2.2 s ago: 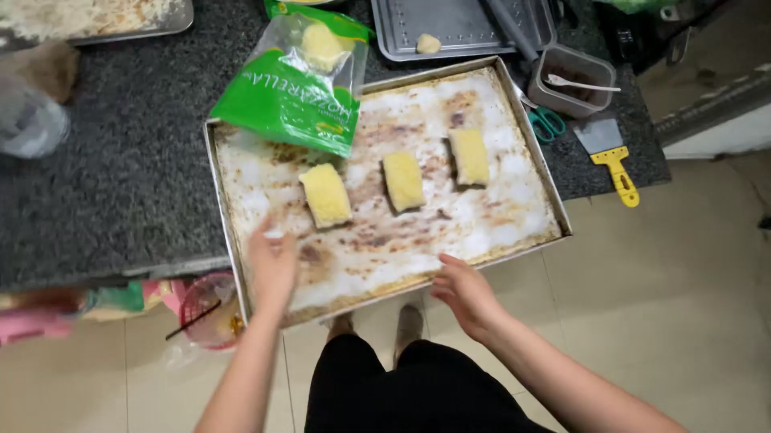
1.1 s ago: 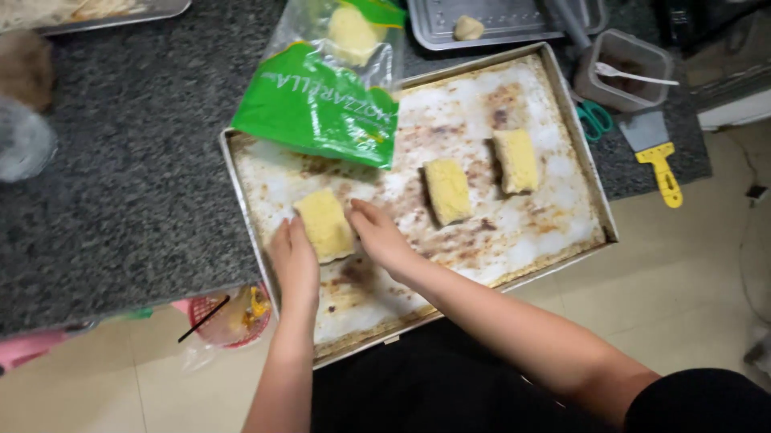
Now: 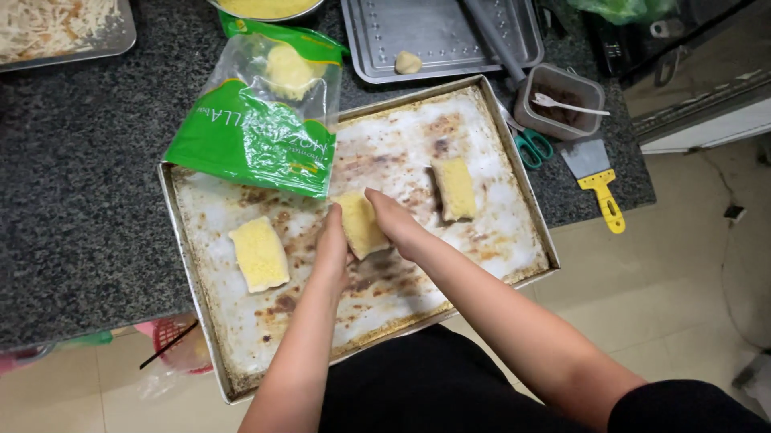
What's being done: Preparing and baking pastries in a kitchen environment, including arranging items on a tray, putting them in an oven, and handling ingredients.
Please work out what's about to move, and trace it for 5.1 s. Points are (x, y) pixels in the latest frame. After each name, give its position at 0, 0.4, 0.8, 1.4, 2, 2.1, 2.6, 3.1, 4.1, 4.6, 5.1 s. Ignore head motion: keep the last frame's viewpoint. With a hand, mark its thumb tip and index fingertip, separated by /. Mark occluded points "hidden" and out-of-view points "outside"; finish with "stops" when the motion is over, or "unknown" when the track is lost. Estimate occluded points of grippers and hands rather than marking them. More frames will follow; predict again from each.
yellow rectangular pastry: (361, 223) (355, 228) (356, 230) (351, 220) (338, 209) stops
yellow rectangular pastry: (454, 189) (454, 189) (454, 189) (452, 190) (460, 178) (462, 176) (477, 179) hidden hidden hidden hidden
left hand: (338, 199)/(345, 212) (329, 204)/(334, 217) (340, 226)/(341, 235) (364, 219)/(353, 214) (443, 162)/(436, 178) (443, 166)/(436, 180) (433, 182)/(427, 189) (424, 200)/(417, 197) (387, 187)/(367, 156) (380, 190)/(358, 156) (244, 222)/(218, 186)
right hand: (364, 188)/(366, 192) (370, 194)/(369, 215) (371, 218)/(369, 230) (459, 173)/(446, 171) (460, 146)/(451, 159) (460, 146)/(455, 158) (474, 158)/(467, 139) (436, 180)/(432, 150) (445, 152)/(452, 119) (443, 152)/(452, 118) (406, 165)/(414, 128)

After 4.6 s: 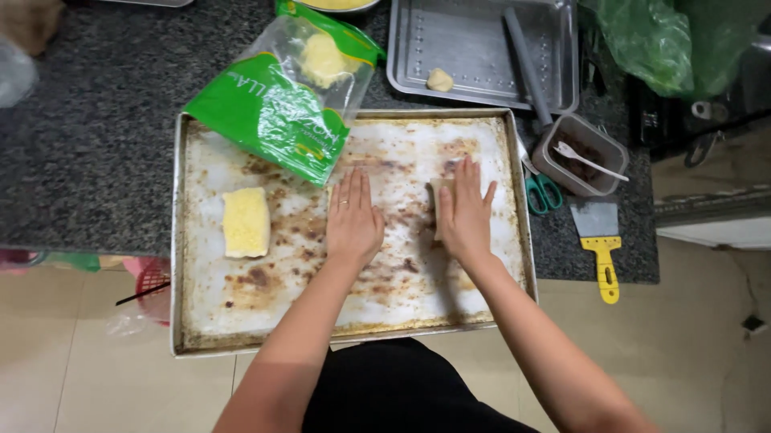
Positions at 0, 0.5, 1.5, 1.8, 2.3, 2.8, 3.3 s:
left hand: (376, 211)/(365, 174) (243, 205)/(229, 167) (233, 188)/(216, 149) (203, 173)/(211, 138) (240, 159)/(277, 132) outside outside
right hand: (441, 188)/(458, 160) (402, 190)/(418, 159) (354, 178)/(371, 150) (354, 176)/(364, 154) (350, 146)/(335, 137) outside outside

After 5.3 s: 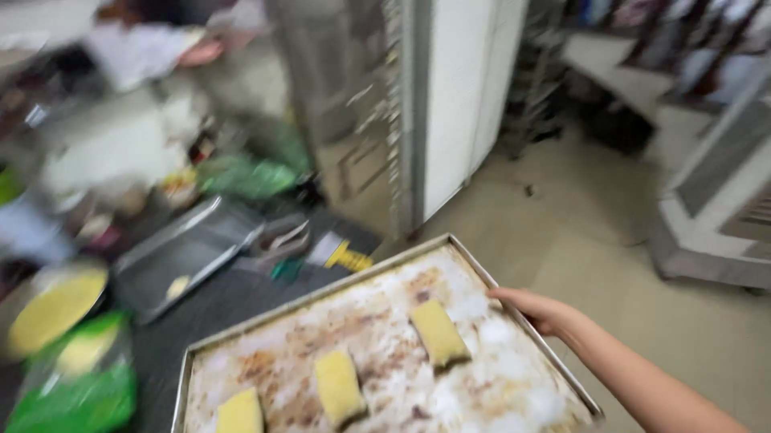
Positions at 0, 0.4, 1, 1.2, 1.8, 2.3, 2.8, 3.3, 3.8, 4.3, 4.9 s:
yellow rectangular pastry: (241, 415) (345, 241) (548, 60) (586, 18) outside outside outside outside outside outside outside
yellow rectangular pastry: (340, 386) (430, 263) (594, 69) (629, 21) outside outside outside outside outside outside outside
yellow rectangular pastry: (438, 333) (546, 280) (658, 127) (688, 80) (690, 2) outside outside outside outside outside outside
large stained baking tray: (373, 373) (447, 265) (610, 123) (642, 82) (646, 8) outside outside outside outside outside outside
white ribbed cabinet door: (458, 96) (458, 96) (458, 96) (458, 96) (458, 96) (399, 25) (385, 80) (332, 69) (297, 67) (274, 54) (274, 54)
right hand: (488, 295)/(491, 312) (631, 308)/(632, 310) (728, 159)/(716, 153) (749, 104)/(738, 100) (746, 4)/(739, 5) outside outside outside outside outside outside

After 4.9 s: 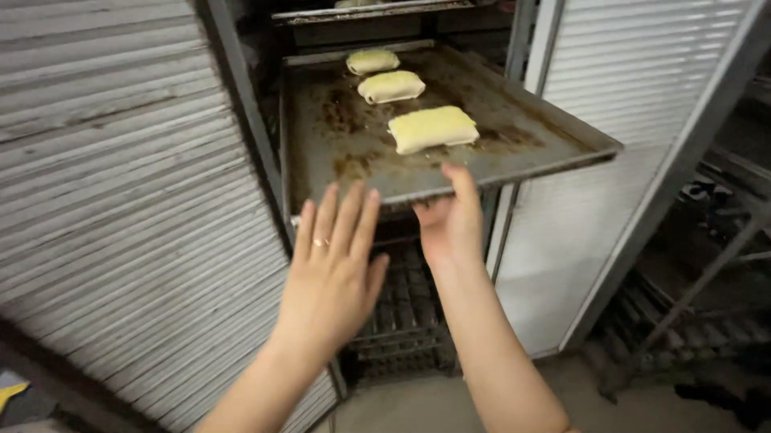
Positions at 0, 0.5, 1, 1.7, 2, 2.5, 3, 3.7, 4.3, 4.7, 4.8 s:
yellow rectangular pastry: (372, 60) (387, 12) hidden hidden hidden hidden hidden hidden hidden hidden hidden
yellow rectangular pastry: (392, 87) (388, 36) (388, 39) (385, 56) hidden hidden hidden hidden hidden hidden hidden
yellow rectangular pastry: (432, 127) (408, 64) (402, 62) (406, 74) hidden hidden hidden hidden hidden hidden hidden
large stained baking tray: (416, 120) (408, 65) (404, 66) (414, 81) hidden hidden hidden hidden hidden hidden hidden
white ribbed cabinet door: (139, 216) (139, 216) (139, 216) (139, 216) (234, 234) (258, 269) (462, 263) (441, 257) (441, 257) hidden hidden
left hand: (383, 258)/(368, 190) (377, 147)/(361, 91) (367, 138)/(351, 82) (300, 190)/(277, 158) (117, 275)/(84, 274) (81, 316)/(120, 292) (313, 416)/(349, 421) outside outside outside outside
right hand: (450, 172)/(442, 161) (409, 75)/(424, 82) (398, 74)/(412, 77) (414, 79)/(417, 99) (429, 155)/(426, 159) (333, 324)/(330, 318) (511, 307)/(507, 300) (459, 360)/(461, 350) outside outside outside

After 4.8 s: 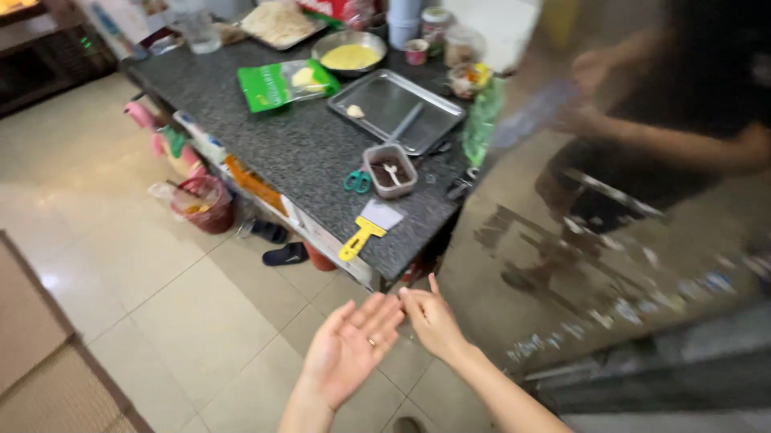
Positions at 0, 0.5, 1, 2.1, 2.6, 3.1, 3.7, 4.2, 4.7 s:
green mozzarella bag: (287, 83) (287, 83) (287, 83) (212, 49) (13, 40) outside outside outside outside
left hand: (351, 305)/(379, 296) (203, 259)/(205, 250) (136, 180)/(149, 169) (106, 35)/(113, 31) outside outside outside outside outside
right hand: (405, 296)/(397, 312) (289, 239)/(284, 246) (244, 160)/(237, 172) outside outside outside outside outside outside

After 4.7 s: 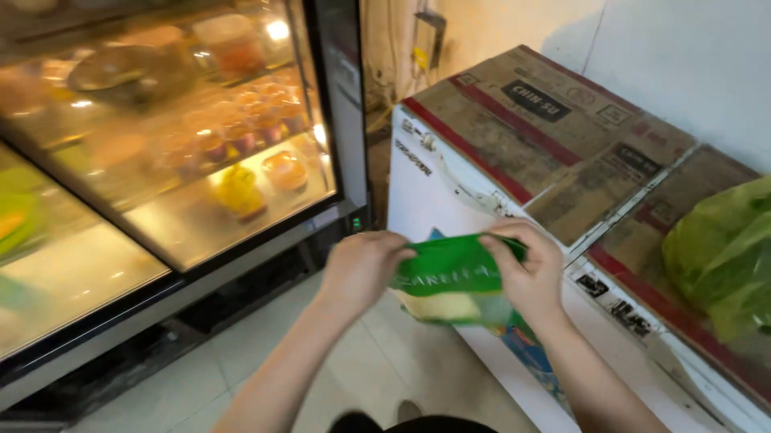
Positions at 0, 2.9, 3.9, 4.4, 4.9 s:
green mozzarella bag: (455, 279) (473, 167) hidden hidden hidden
cardboard-covered freezer lid: (548, 138) (554, 50) (521, 164) stops
left hand: (416, 257)/(411, 251) (455, 188)/(456, 192) unknown
right hand: (474, 240)/(479, 241) outside (451, 220)/(455, 220) outside outside

